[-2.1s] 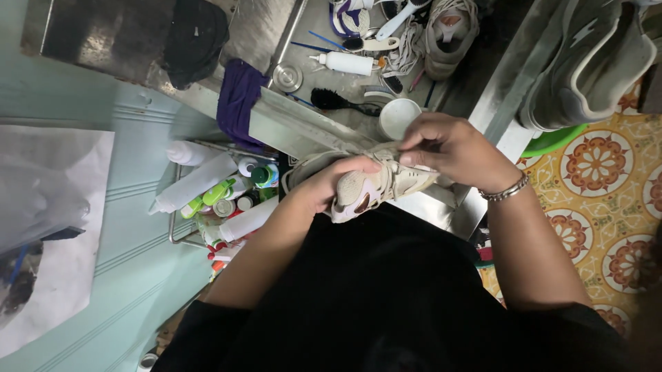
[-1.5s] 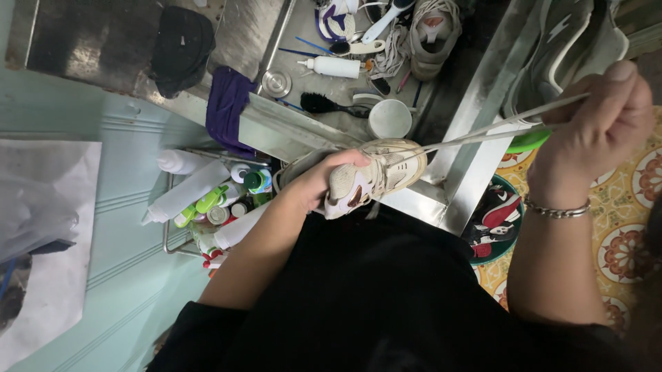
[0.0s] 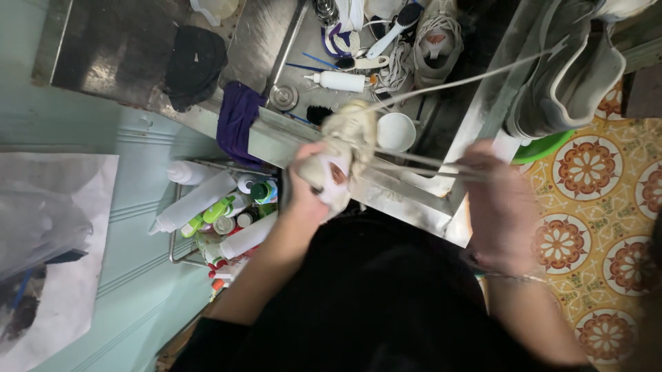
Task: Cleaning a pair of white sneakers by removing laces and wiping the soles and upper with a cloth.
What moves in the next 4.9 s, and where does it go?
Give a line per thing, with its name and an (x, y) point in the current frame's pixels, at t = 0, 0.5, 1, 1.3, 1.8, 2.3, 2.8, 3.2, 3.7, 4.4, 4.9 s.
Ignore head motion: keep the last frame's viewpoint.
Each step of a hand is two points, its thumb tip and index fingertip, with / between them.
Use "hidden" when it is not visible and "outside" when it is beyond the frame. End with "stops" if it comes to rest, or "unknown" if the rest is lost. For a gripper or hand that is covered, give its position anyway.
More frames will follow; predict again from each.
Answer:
dirty white sneaker: (341, 153) (300, 126) (377, 74) stops
dirty white sneaker: (439, 44) (439, 44) (439, 44) (439, 44) (439, 44) (439, 44) (439, 44) (439, 44) (439, 44) (432, 30) (421, 40)
white shoelace: (424, 163) (475, 175) (535, 189) (576, 198) (395, 159) (414, 154) (433, 154) (361, 152) (373, 138) (385, 124) (385, 124)
left hand: (314, 146)/(328, 146) (266, 109)/(287, 110) (534, 192)/(547, 127) (501, 190)/(501, 190) (440, 141)/(453, 129) (424, 141)/(429, 133) (379, 149)/(381, 138) (341, 124)/(383, 112) (321, 135)/(320, 129) (328, 127)/(329, 119) (331, 127)/(331, 122)

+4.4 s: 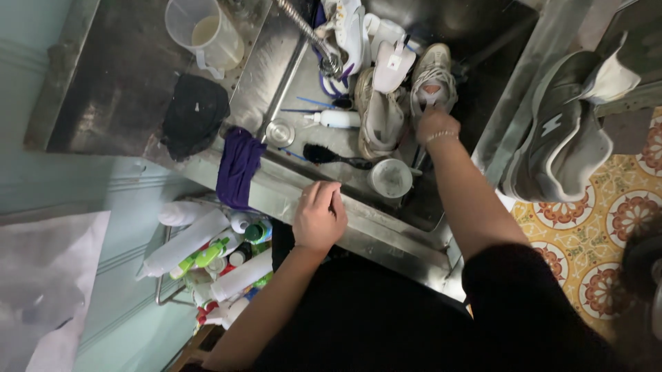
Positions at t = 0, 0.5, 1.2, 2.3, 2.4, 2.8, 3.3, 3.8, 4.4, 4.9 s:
dirty white sneaker: (433, 83) (432, 110) (373, 264) (389, 281) (389, 277) (377, 259) (366, 267) (360, 249) (359, 268) (353, 265)
white shoelace: (433, 76) (447, 88) (375, 224) (379, 220) (379, 221) (364, 218) (360, 234) (359, 236) (351, 232) (351, 232)
left hand: (337, 192)/(338, 185) (340, 192)/(340, 187) (357, 260)/(347, 220) (353, 268)/(380, 257) (359, 271)/(376, 262) (304, 230)/(292, 234) (341, 271)/(328, 258) (310, 286)/(332, 256) (284, 243)/(263, 221) (332, 262)/(326, 252)
right hand: (420, 125)/(429, 119) (435, 127)/(444, 116) (415, 273)/(423, 265) (431, 253)/(432, 250) (427, 254)/(432, 242) (384, 273)/(394, 247) (377, 285)/(378, 267) (369, 274)/(363, 263) (357, 275)/(352, 264) (335, 265)/(345, 263)

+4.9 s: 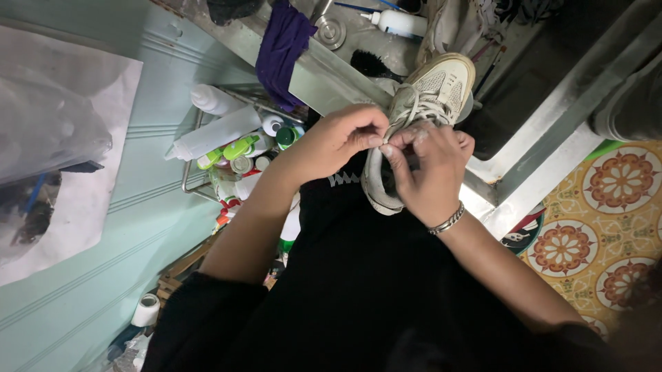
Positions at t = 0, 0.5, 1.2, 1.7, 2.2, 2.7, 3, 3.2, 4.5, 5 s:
dirty white sneaker: (422, 119) (422, 117) (413, 122) (413, 116) (402, 119) (402, 125) (412, 126) (414, 122) (400, 160) (400, 159)
white shoelace: (414, 112) (422, 110) (392, 117) (405, 109) (395, 109) (398, 123) (420, 125) (421, 120) (427, 137) (423, 161)
left hand: (382, 142)/(378, 131) (385, 145)/(384, 137) (350, 135)/(357, 129) (359, 145)/(369, 151) (348, 133)/(335, 126) (366, 135)/(358, 108) (375, 148)/(373, 141) (397, 193)/(387, 185) (361, 185)/(368, 173) (387, 177)/(385, 175)
right hand: (383, 148)/(396, 148) (389, 149)/(399, 147) (380, 157)/(417, 128) (369, 157)/(382, 145) (379, 170)/(401, 167) (436, 175)/(434, 181) (508, 176)/(508, 181) (469, 157)/(474, 149) (411, 137)/(418, 115) (420, 145)/(426, 141)

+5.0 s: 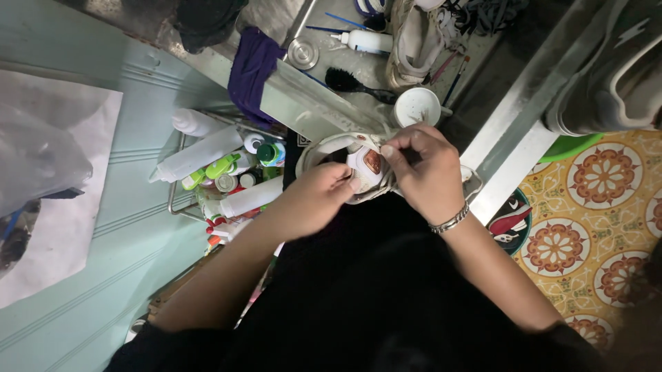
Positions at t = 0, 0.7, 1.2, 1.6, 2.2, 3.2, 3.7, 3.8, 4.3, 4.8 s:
dirty white sneaker: (370, 165) (380, 134) (336, 85) (373, 100) (355, 106) (378, 84) (381, 84) (382, 86) (337, 72) (326, 71)
white shoelace: (391, 165) (436, 156) (398, 144) (392, 125) (394, 165) (399, 114) (400, 117) (399, 122) (402, 139) (380, 158)
left hand: (359, 183)/(359, 181) (389, 174)/(386, 155) (343, 127)/(346, 118) (370, 147)/(369, 127) (346, 139)/(348, 121) (359, 156)/(355, 102) (357, 170)/(366, 109) (358, 169)/(371, 104) (356, 156)/(347, 104) (337, 167)/(317, 91)
right hand: (386, 150)/(392, 146) (403, 176)/(422, 181) (540, 153)/(515, 200) (388, 143)/(391, 127) (425, 230)/(438, 215) (399, 138)/(409, 129) (407, 140)/(412, 131) (407, 139)/(411, 135) (439, 156)/(455, 156) (406, 163)/(416, 140)

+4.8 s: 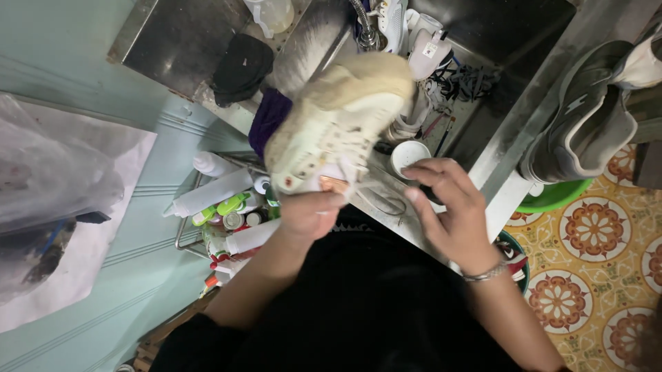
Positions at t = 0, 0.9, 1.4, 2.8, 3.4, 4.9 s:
dirty white sneaker: (336, 126) (360, 152) (351, 154) (361, 174) (323, 156) (362, 144)
white shoelace: (378, 194) (379, 175) (403, 189) (386, 196) (387, 196) (403, 249)
left hand: (342, 201)/(328, 140) (366, 218)/(370, 174) (353, 205)/(352, 176) (368, 218)/(370, 199) (351, 196)/(354, 181) (407, 183)/(394, 181)
right hand: (399, 200)/(407, 181) (384, 189)/(390, 185) (443, 191)/(451, 200) (389, 198)/(393, 195) (406, 225)/(406, 237) (404, 190)/(403, 191)

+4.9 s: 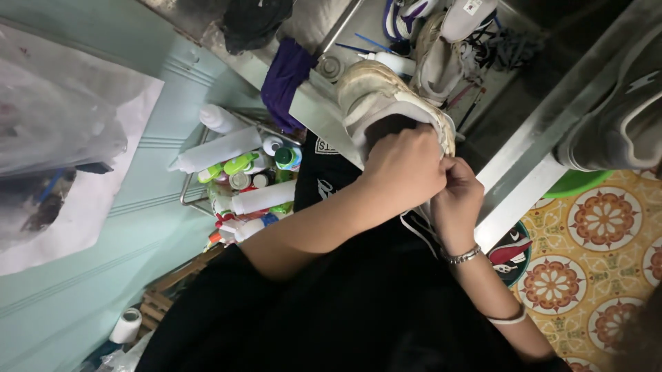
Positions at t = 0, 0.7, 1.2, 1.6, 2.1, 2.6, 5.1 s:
dirty white sneaker: (393, 112) (382, 148) (309, 98) (375, 121) (389, 156) (409, 190) (397, 68)
white shoelace: (422, 229) (413, 175) (436, 155) (412, 191) (430, 186) (613, 280) outside
left hand: (439, 161)/(425, 157) (403, 176)/(408, 159) (311, 136)/(312, 137) (373, 187)/(370, 183) (379, 197)/(388, 174) (389, 207)/(392, 207) (379, 58)/(388, 49)
right hand: (432, 167)/(430, 168) (406, 180)/(414, 172) (565, 194)/(566, 224) (468, 180)/(475, 159) (454, 206)/(450, 208) outside/(622, 264) outside

